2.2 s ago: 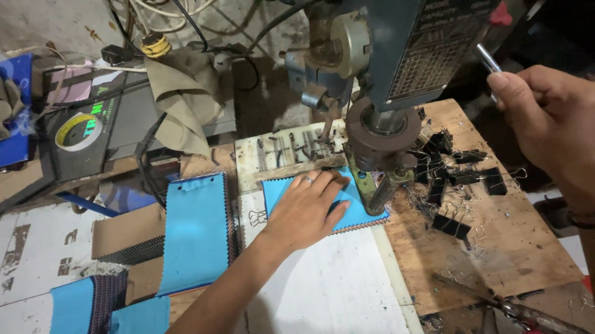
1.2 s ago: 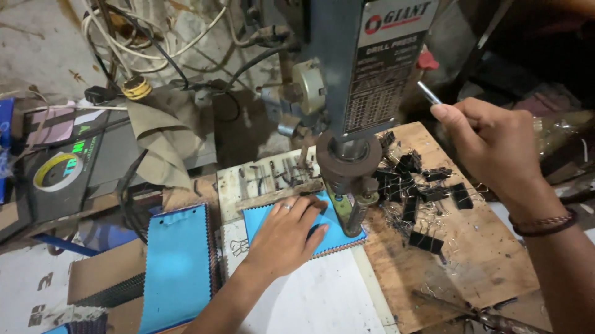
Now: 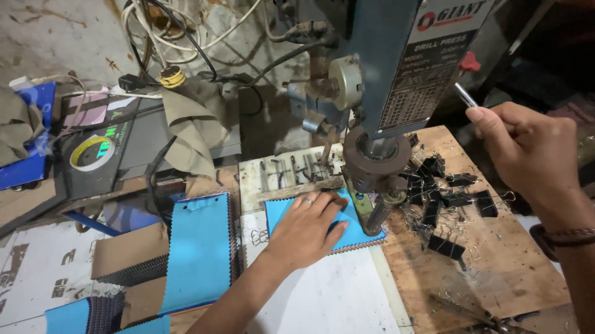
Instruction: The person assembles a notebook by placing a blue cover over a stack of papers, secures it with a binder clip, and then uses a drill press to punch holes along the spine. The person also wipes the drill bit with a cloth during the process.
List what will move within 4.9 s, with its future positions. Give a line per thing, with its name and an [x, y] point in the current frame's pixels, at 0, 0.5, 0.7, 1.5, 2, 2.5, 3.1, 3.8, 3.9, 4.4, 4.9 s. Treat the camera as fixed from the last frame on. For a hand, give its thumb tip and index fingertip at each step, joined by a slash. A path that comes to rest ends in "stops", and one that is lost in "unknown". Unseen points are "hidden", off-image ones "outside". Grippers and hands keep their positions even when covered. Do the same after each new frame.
right hand: [472, 112]/[479, 137] [470, 113]/[476, 134] [470, 110]/[476, 133] [471, 108]/[476, 133] [471, 108]/[472, 132] [467, 107]/[467, 133] [468, 108]/[468, 134] [466, 108]/[470, 136] [465, 108]/[468, 133] [464, 107]/[468, 139] [464, 105]/[471, 143]

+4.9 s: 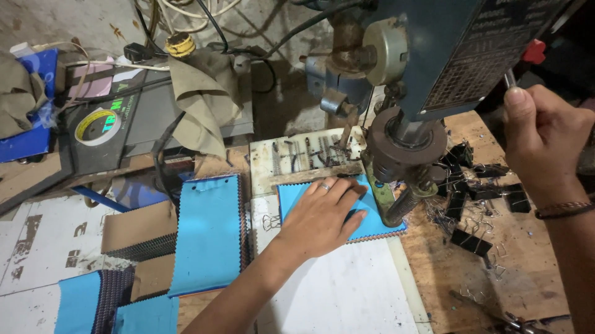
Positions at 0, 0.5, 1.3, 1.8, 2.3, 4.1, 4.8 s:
drill press lever with red knob: [514, 90] [512, 88] [510, 93] [508, 94] [507, 95] [497, 97] [519, 111]
right hand: [512, 86]/[513, 130] [511, 87]/[512, 130] [505, 93]/[512, 128] [495, 91]/[515, 123] [500, 87]/[515, 126] [494, 98]/[509, 116] unknown

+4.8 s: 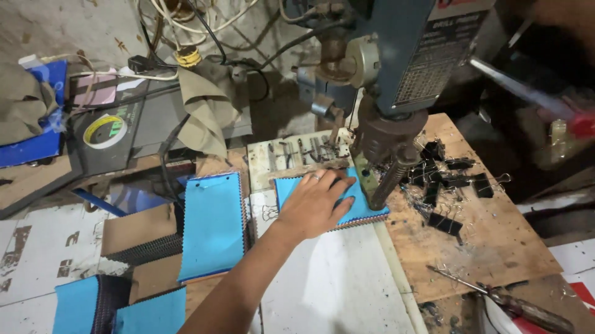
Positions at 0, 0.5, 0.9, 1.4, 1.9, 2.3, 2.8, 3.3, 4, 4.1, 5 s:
clipped stack of blue zigzag-edged sheets: [330, 199] [330, 201] [333, 203] [333, 210] [335, 317] [336, 319] [341, 322] [341, 318] [344, 319] [344, 319] [348, 326]
screwdriver with dark handle: [504, 301] [504, 301] [501, 298] [519, 291] [484, 278] [433, 260] [403, 272] [502, 271] outside stops
left hand: [350, 201]/[350, 184] [351, 199]/[351, 180] [304, 228]/[326, 208] [316, 235]/[332, 222] outside/[343, 291] [368, 274]/[340, 270] [377, 277]/[357, 276] [372, 269]/[351, 272] [384, 279]/[365, 255] [382, 278]/[363, 256] outside/[301, 303]

